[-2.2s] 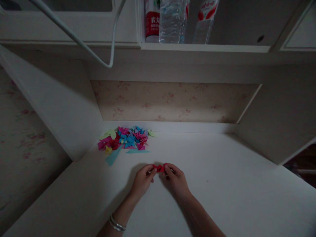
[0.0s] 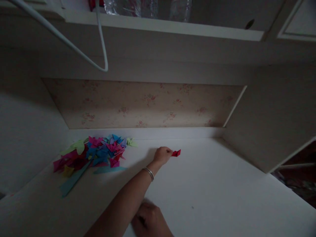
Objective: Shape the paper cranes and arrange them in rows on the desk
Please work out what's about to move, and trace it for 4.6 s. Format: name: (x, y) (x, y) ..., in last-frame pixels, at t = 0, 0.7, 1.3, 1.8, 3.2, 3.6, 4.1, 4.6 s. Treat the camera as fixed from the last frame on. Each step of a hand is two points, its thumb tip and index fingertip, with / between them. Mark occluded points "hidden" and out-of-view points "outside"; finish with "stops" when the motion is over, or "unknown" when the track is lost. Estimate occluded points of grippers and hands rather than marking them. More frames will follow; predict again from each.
red origami piece: (176, 153) (175, 148) (164, 147) stops
left hand: (171, 152)/(172, 152) (171, 148)/(170, 147) (137, 189)/(138, 189) (126, 206)/(129, 207) (124, 207)/(129, 209) (128, 225)/(134, 232) (124, 207)/(128, 214) (124, 204)/(127, 211)
right hand: (135, 218)/(128, 226) (138, 214)/(133, 221) (135, 212)/(128, 222) unknown

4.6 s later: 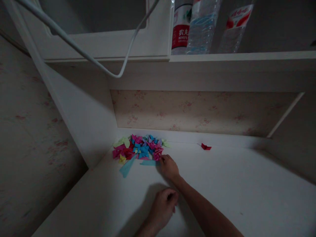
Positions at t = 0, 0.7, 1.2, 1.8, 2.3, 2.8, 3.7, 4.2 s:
magenta origami piece: (157, 156) (182, 195) (178, 190) (183, 189) stops
left hand: (177, 193)/(179, 200) (175, 187)/(177, 191) (175, 186)/(175, 187) (179, 192)/(178, 192) (176, 189)/(175, 192) stops
right hand: (161, 158)/(160, 159) (189, 193)/(191, 200) (188, 190)/(187, 196) (192, 188)/(189, 195) (188, 191)/(185, 193) stops

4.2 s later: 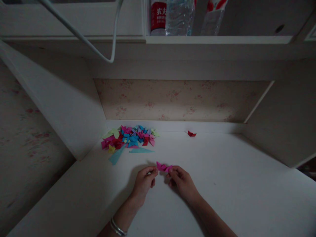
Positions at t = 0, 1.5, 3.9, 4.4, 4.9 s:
magenta origami piece: (164, 168) (165, 168) (200, 135) stops
left hand: (159, 169)/(159, 172) (159, 170)/(160, 172) (161, 173)/(162, 176) (152, 143)/(154, 143) (153, 137)/(154, 138)

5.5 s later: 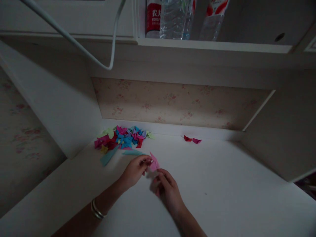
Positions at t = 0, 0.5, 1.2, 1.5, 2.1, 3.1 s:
light pink paper crane: (154, 164) (151, 185) stops
left hand: (151, 160)/(152, 162) (148, 176)/(148, 171) (151, 176)/(154, 179) (150, 180)/(153, 178) stops
right hand: (160, 173)/(156, 171) (155, 182)/(151, 185) (157, 181)/(153, 179) stops

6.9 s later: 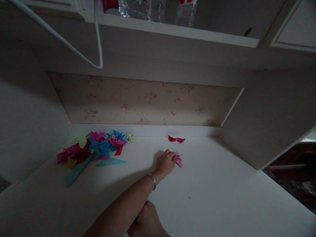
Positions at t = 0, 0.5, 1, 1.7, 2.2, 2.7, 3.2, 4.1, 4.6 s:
light pink paper crane: (178, 160) (177, 160) (176, 160) (171, 164) stops
left hand: (176, 157)/(179, 157) (174, 156)/(177, 157) (168, 157)/(171, 153) (123, 189)/(123, 194) (128, 195)/(128, 200) stops
right hand: (130, 220)/(121, 222) (131, 220)/(124, 224) (129, 225)/(131, 233) (129, 203)/(133, 219) (129, 205)/(132, 222) (127, 206)/(132, 223) stops

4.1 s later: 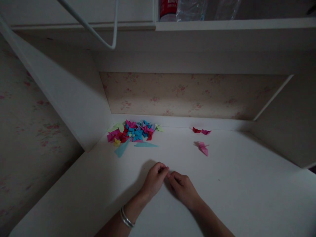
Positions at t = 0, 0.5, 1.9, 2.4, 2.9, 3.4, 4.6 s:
right hand: (168, 174)/(172, 186) (168, 175)/(171, 186) (168, 176)/(170, 187) (168, 176)/(170, 187) (168, 176)/(171, 187) (167, 176)/(170, 187) (170, 144)/(169, 150)

